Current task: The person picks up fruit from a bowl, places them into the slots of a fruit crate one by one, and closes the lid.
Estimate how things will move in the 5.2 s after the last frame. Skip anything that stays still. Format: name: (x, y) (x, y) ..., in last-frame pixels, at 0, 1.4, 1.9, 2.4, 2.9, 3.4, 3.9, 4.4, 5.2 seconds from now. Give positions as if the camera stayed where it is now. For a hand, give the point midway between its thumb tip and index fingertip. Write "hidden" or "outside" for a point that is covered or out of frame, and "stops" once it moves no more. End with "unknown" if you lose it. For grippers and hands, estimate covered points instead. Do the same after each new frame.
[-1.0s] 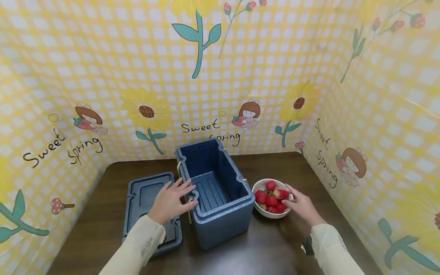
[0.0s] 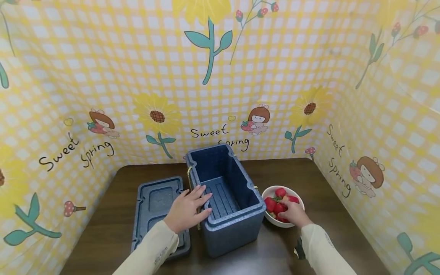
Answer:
red strawberry: (279, 208) (282, 192) (275, 166) (250, 157) (232, 156) (216, 156) (209, 163) (204, 164) (205, 170)
right hand: (270, 209) (275, 191) (266, 167) (242, 158) (225, 156) (210, 156) (203, 163) (199, 163) (201, 171)

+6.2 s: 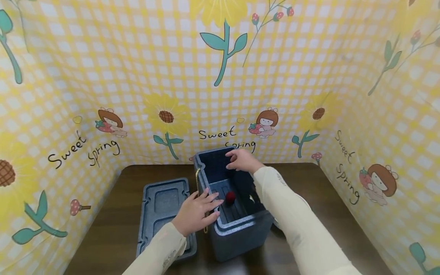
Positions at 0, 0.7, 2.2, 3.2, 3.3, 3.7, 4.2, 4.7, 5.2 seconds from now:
red strawberry: hidden hidden hidden (278, 206) (278, 206) (278, 205) (281, 200) (285, 190) (284, 179)
right hand: (219, 161) (275, 176) (275, 208) (266, 206) (265, 206) (265, 206) (271, 200) (275, 189) (273, 178)

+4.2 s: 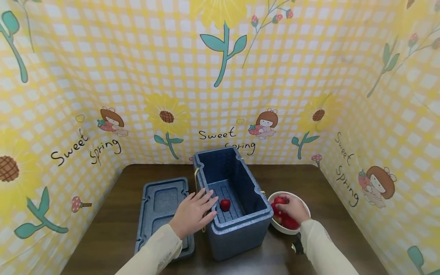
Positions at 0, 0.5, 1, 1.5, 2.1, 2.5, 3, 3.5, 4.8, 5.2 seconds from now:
red strawberry: (280, 201) (285, 191) (284, 180) (277, 173) (269, 170) (262, 166) (254, 160) (244, 157) (226, 154) (218, 157)
right hand: (270, 200) (273, 190) (271, 179) (263, 173) (257, 170) (251, 166) (245, 161) (237, 158) (218, 155) (211, 157)

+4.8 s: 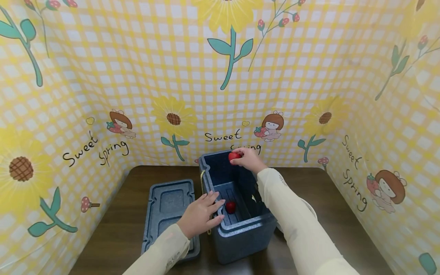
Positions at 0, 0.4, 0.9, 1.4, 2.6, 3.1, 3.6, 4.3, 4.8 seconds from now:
red strawberry: (234, 157) (225, 158) (220, 163) (224, 165) (226, 168) (225, 169) (229, 193) stops
right hand: (224, 157) (217, 159) (215, 165) (217, 168) (212, 173) (213, 175) (215, 169) (256, 156) (279, 176)

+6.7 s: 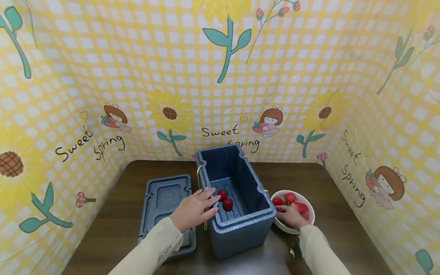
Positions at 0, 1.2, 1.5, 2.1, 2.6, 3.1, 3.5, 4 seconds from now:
red strawberry with a pale top: (280, 212) (282, 211) (282, 203) (278, 184) (268, 167) (257, 161) (250, 154) (239, 148)
right hand: (265, 209) (269, 210) (271, 204) (267, 184) (258, 168) (248, 160) (241, 153) (231, 148)

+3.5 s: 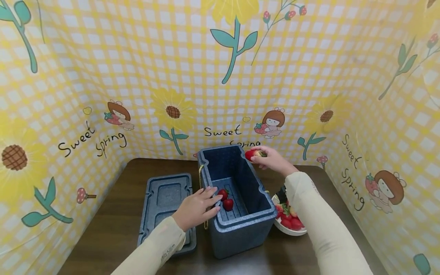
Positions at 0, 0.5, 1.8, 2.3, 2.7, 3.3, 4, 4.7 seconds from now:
red strawberry with a pale top: (253, 155) (243, 149) (227, 150) (223, 152) (222, 154) (221, 161) (217, 166) (214, 181)
right hand: (244, 154) (234, 148) (219, 150) (216, 150) (214, 154) (213, 160) (210, 166) (210, 165)

